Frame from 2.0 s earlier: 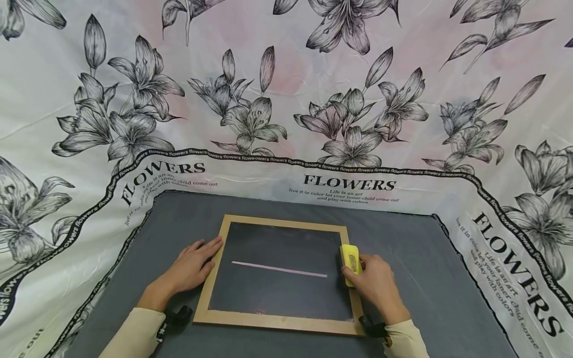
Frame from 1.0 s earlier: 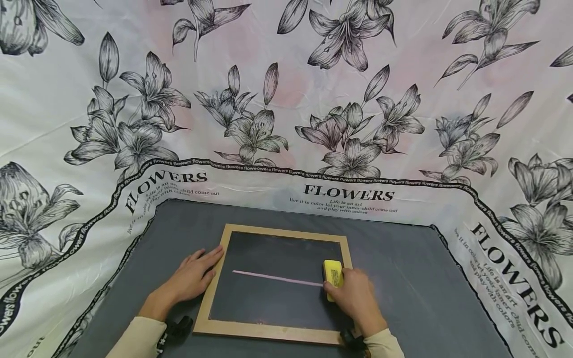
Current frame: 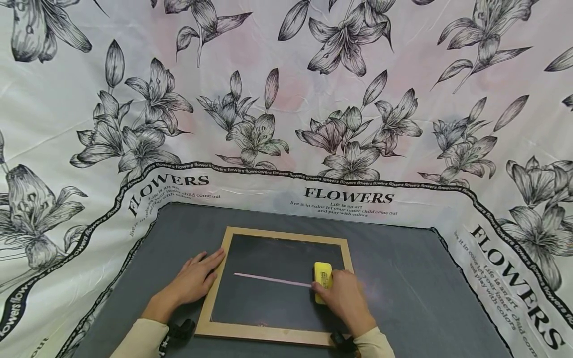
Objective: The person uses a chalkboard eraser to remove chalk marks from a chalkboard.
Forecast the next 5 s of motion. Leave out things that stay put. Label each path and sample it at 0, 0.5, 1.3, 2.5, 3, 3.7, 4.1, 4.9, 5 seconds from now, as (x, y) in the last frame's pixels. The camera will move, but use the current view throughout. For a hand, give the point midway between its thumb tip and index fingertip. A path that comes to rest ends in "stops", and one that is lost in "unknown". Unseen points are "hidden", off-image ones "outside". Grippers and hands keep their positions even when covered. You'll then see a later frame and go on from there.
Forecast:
yellow chalkboard eraser: (323, 282) (311, 282) (295, 280) (276, 278) (271, 278) (264, 277) (259, 278) (249, 277) (247, 277)
right hand: (326, 282) (314, 282) (297, 279) (280, 278) (275, 277) (268, 277) (263, 278) (252, 276) (251, 276)

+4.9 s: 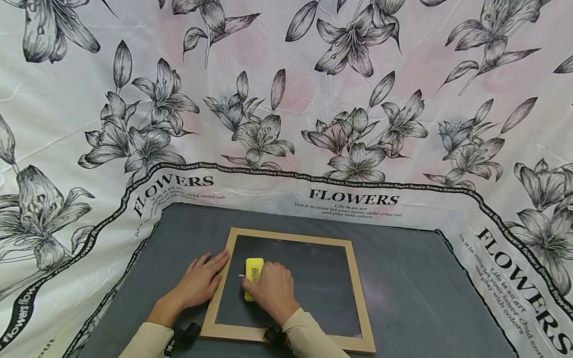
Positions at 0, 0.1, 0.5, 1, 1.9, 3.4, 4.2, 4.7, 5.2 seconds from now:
yellow chalkboard eraser: (254, 278) (252, 278) (248, 277) (246, 278) (251, 278) (274, 279) (287, 279) (295, 279) (303, 279)
right hand: (257, 277) (256, 277) (253, 276) (251, 274) (255, 276) (278, 277) (291, 277) (299, 277) (307, 278)

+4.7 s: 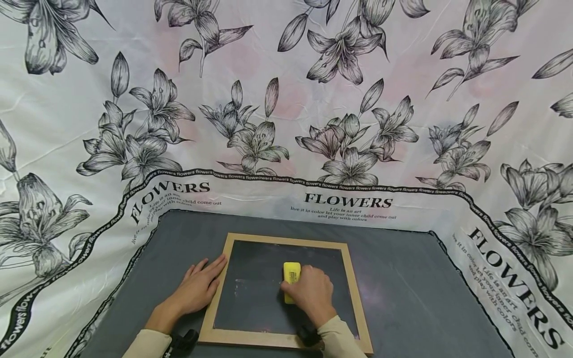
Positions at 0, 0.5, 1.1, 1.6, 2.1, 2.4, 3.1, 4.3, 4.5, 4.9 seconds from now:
yellow chalkboard eraser: (292, 282) (299, 282) (311, 282) (318, 282) (325, 282) (329, 283) (335, 283) (322, 284) (317, 284) (310, 284)
right hand: (295, 280) (303, 280) (315, 281) (323, 281) (329, 282) (332, 282) (337, 282) (326, 282) (323, 282) (315, 282)

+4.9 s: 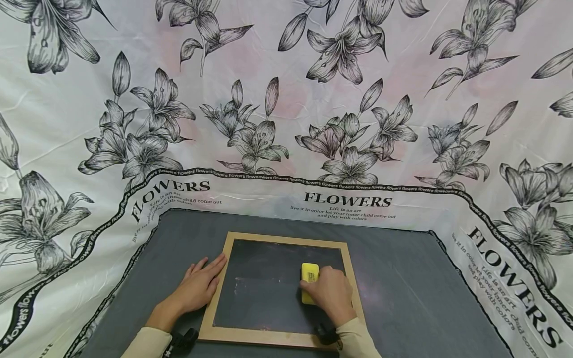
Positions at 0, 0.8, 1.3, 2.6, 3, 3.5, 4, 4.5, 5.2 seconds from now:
yellow chalkboard eraser: (310, 282) (300, 284) (294, 284) (282, 285) (277, 285) (272, 284) (268, 285) (263, 285) (253, 285)
right hand: (315, 281) (304, 282) (299, 281) (286, 281) (281, 281) (276, 281) (271, 281) (267, 280) (257, 281)

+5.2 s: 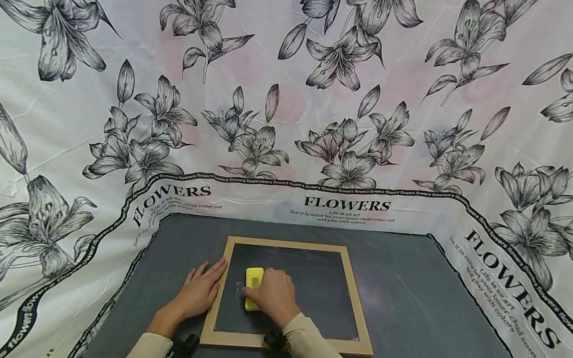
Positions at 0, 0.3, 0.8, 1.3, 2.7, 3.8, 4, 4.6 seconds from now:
yellow chalkboard eraser: (254, 288) (250, 289) (246, 288) (245, 288) (265, 287) (278, 286) (280, 286) (289, 287)
right hand: (258, 284) (253, 283) (250, 282) (248, 283) (269, 283) (282, 283) (284, 284) (293, 284)

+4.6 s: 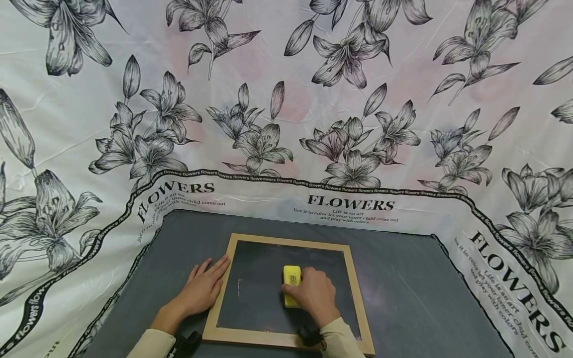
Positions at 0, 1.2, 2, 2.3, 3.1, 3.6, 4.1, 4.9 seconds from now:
yellow chalkboard eraser: (292, 285) (306, 288) (317, 289) (323, 289) (337, 291) (340, 291) (340, 291) (330, 289)
right hand: (296, 282) (310, 285) (320, 287) (325, 287) (339, 289) (344, 290) (342, 289) (333, 289)

